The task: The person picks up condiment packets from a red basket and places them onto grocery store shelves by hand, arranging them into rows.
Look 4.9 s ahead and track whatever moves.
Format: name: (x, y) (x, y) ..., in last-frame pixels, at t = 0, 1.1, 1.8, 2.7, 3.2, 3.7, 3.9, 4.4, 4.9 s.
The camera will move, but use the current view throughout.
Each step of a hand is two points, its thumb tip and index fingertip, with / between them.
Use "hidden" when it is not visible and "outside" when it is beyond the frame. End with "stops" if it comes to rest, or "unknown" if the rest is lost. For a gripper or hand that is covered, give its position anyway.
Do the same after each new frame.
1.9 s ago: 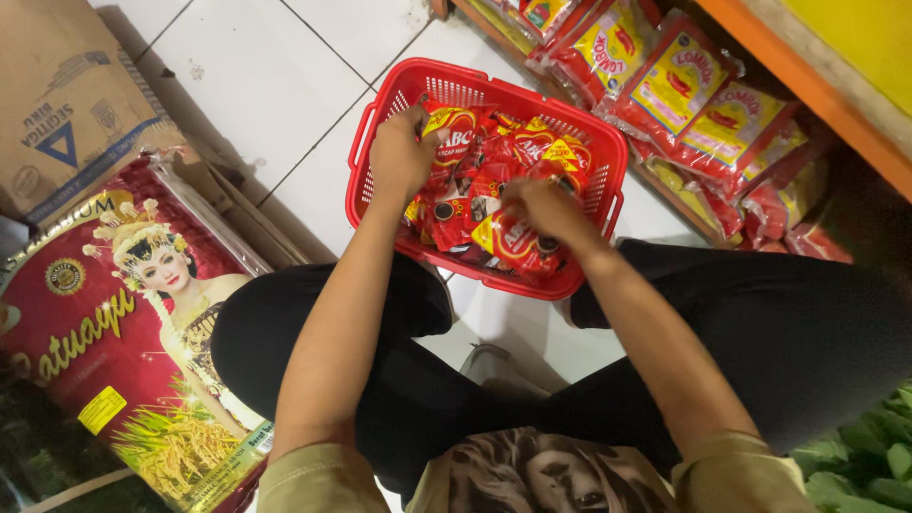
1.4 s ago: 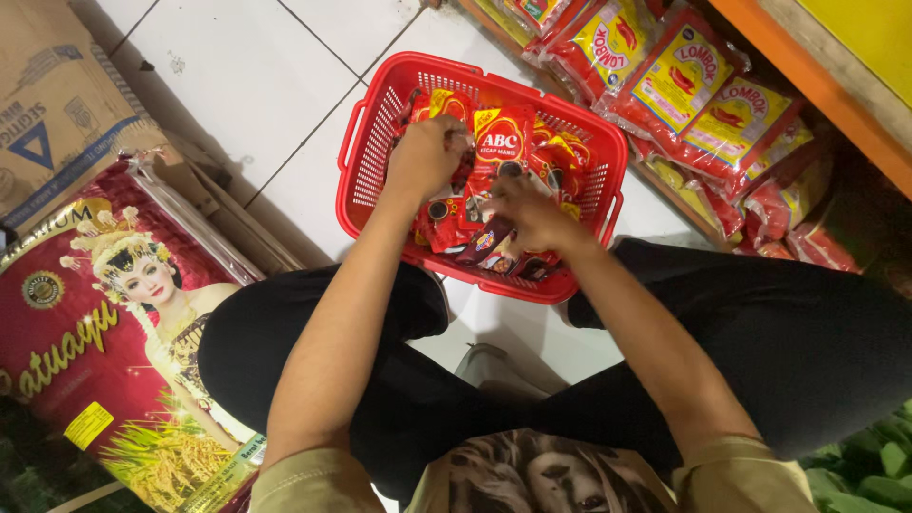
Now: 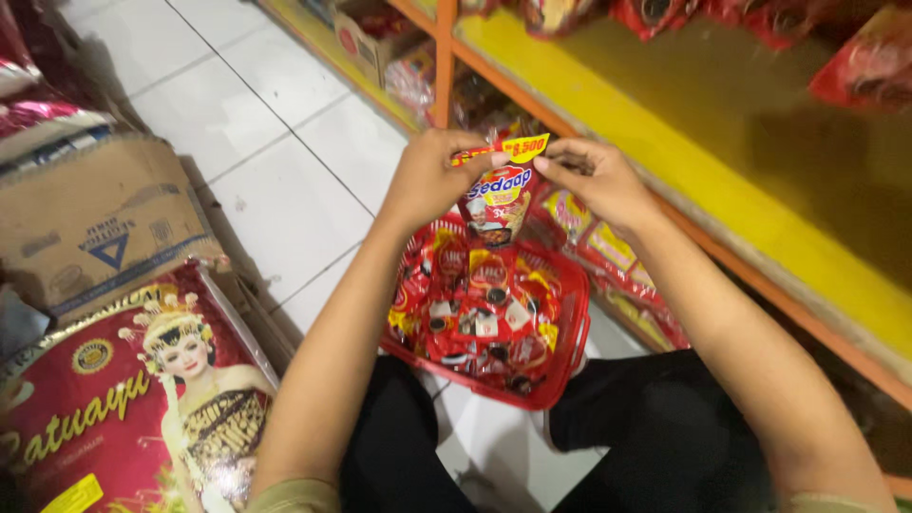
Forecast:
Sedaap soy sauce pouch: (500, 190) outside outside outside stops
left hand: (500, 162)/(489, 163) (515, 77)/(507, 42) (532, 115)/(525, 94) (651, 89)/(651, 37) (648, 31)/outside (645, 37)/outside (645, 41)/outside (631, 101)/(612, 39) (488, 264)/(499, 233)
right hand: (543, 169)/(537, 164) outside (542, 23)/outside (647, 98)/(661, 63) outside outside outside (646, 85)/(660, 63) (539, 269)/(542, 239)

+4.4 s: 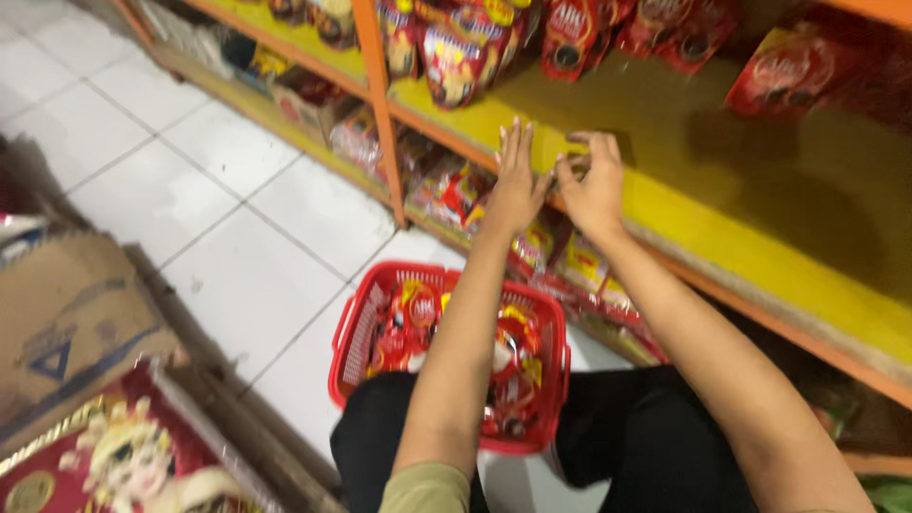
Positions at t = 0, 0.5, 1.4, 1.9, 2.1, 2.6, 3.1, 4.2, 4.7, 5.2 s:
red ABC soy sauce pouch: (420, 309) (420, 309) (443, 339) (443, 308) (464, 319) (475, 288) (494, 288) (576, 129) (563, 84) (563, 44)
left hand: (553, 170)/(526, 121) (451, 333)/(457, 302) (418, 320)/(429, 348) (440, 307)/(418, 282) (460, 317)/(428, 284) (460, 325)/(439, 268) (467, 338)/(464, 277) (502, 158)/(499, 131) (522, 169)/(520, 131) (524, 171)/(525, 129)
right hand: (563, 157)/(571, 138) (501, 331)/(499, 302) (464, 329)/(463, 327) (490, 304)/(486, 291) (486, 305)/(477, 306) (490, 303)/(492, 272) (528, 279)/(511, 278) (608, 128)/(597, 119) (595, 92)/(594, 95) (589, 59)/(587, 63)

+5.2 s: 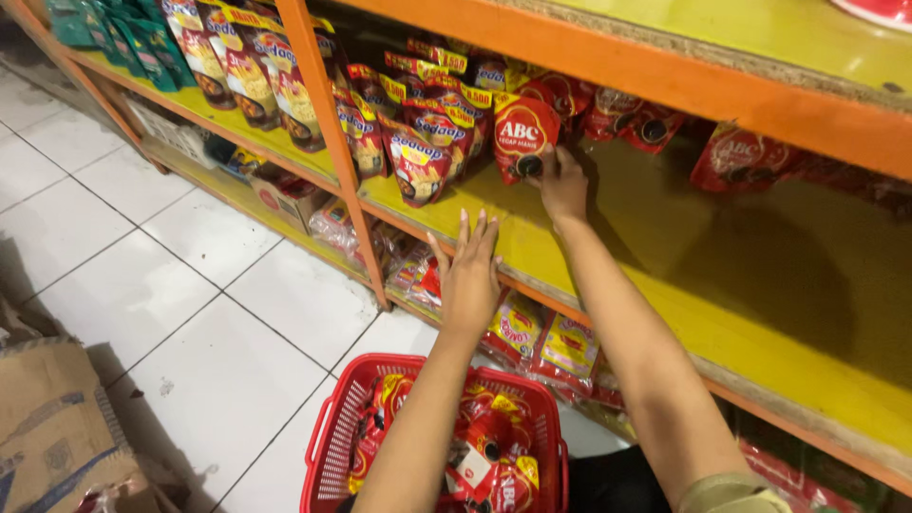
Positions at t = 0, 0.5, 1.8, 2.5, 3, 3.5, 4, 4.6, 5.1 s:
red ABC soy sauce pouch: hidden hidden (396, 368) (287, 343) (295, 340) (308, 349) (306, 355) (313, 357) (305, 344)
red ABC soy sauce pouch: hidden hidden hidden (370, 442) (370, 442) (370, 442) (353, 430) (341, 453) (351, 457)
left hand: (495, 259)/(492, 220) (487, 286)/(484, 272) (362, 370)/(371, 375) (248, 348)/(266, 346) (252, 350)/(269, 347) (261, 361)/(272, 363) (266, 363)/(274, 364) (275, 362)/(277, 361) (264, 349)/(268, 349)
right hand: (548, 149)/(548, 151) (522, 274)/(515, 263) (428, 335)/(419, 337) (334, 400)/(328, 369) (346, 392)/(336, 376) (418, 390)/(435, 381) (378, 426)/(406, 381) (372, 420)/(380, 414) (391, 433)/(398, 430)

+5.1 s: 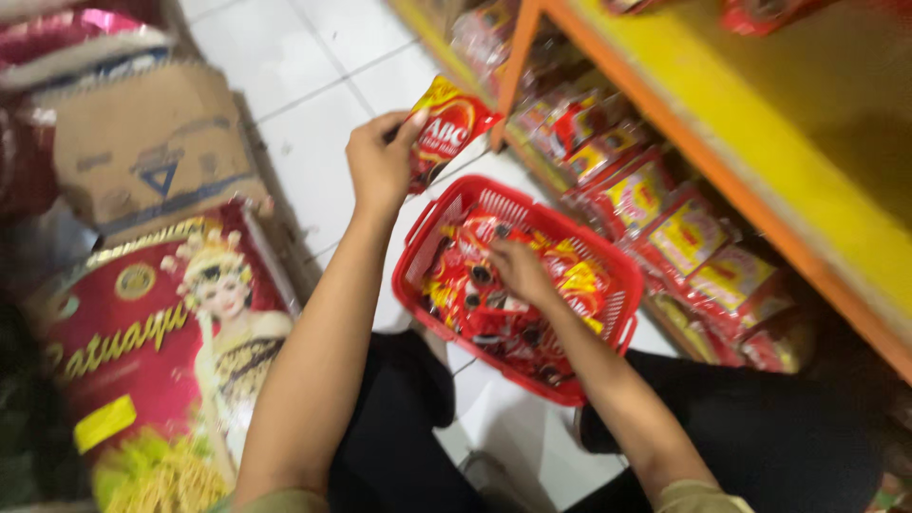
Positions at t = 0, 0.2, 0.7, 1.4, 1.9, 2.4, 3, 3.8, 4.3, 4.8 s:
red ABC soy sauce pouch: (446, 133) (467, 103) (602, 31) (632, 37) (703, 64) outside outside outside outside outside
red ABC soy sauce pouch: (482, 238) (507, 242) outside outside outside outside outside hidden hidden hidden
red ABC soy sauce pouch: hidden hidden hidden hidden hidden hidden hidden (552, 284) (528, 270) (642, 168)
left hand: (421, 113)/(420, 118) (435, 82)/(437, 87) (544, 19)/(545, 21) (575, 29)/(577, 39) (626, 41)/(630, 48) (604, 38)/(620, 38) (601, 38)/(623, 52) (545, 300)/(541, 257) (516, 297)/(513, 286) (633, 116)/(629, 90)
right hand: (485, 253)/(490, 255) (517, 232)/(522, 231) outside outside (711, 89)/(683, 94) (819, 4)/(797, 15) (724, 50)/(737, 36) (597, 273)/(594, 236) (588, 267)/(583, 221) (654, 150)/(634, 150)

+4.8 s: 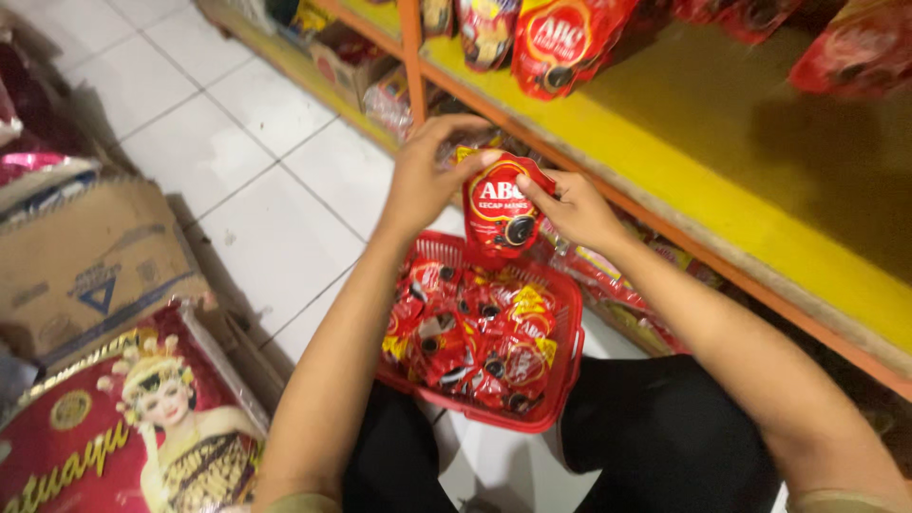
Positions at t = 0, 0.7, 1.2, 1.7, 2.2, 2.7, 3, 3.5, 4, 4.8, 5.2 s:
red ABC soy sauce pouch: (502, 204) (529, 39) (522, 48) (538, 39) (530, 47) (534, 73) stops
left hand: (487, 161)/(480, 141) (459, 72)/(453, 49) (521, 101)/(488, 45) (537, 96)/(507, 37) (522, 108)/(501, 42) (505, 171)/(499, 174) (483, 232)/(485, 225) (464, 300)/(463, 305) (485, 307)/(483, 303) (494, 319)/(500, 320) (490, 323)/(483, 323)
right hand: (520, 184)/(510, 185) (563, 37)/(557, 34) (519, 66)/(546, 43) (534, 58)/(553, 44) (553, 101)/(574, 67) (575, 170)/(575, 170) (523, 234)/(523, 226) (507, 285)/(502, 280) (498, 305)/(501, 305) (514, 317)/(512, 319) (513, 315)/(517, 323)

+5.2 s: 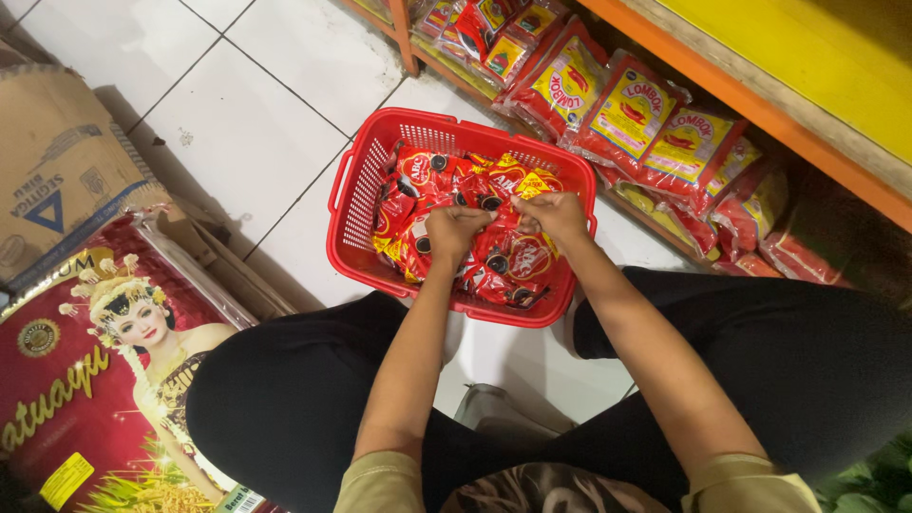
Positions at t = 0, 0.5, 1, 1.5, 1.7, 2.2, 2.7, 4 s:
red ABC soy sauce pouch: hidden (489, 181) (500, 191) (505, 136) (537, 42) outside outside outside
left hand: (491, 216)/(484, 216) (484, 210)/(496, 190) (508, 209)/(508, 202) (468, 126)/(466, 121) (485, 18)/(485, 12) outside outside outside
right hand: (517, 205)/(521, 213) (532, 239)/(526, 223) (517, 202)/(520, 197) (568, 104)/(573, 89) (581, 49)/(564, 58) outside outside outside

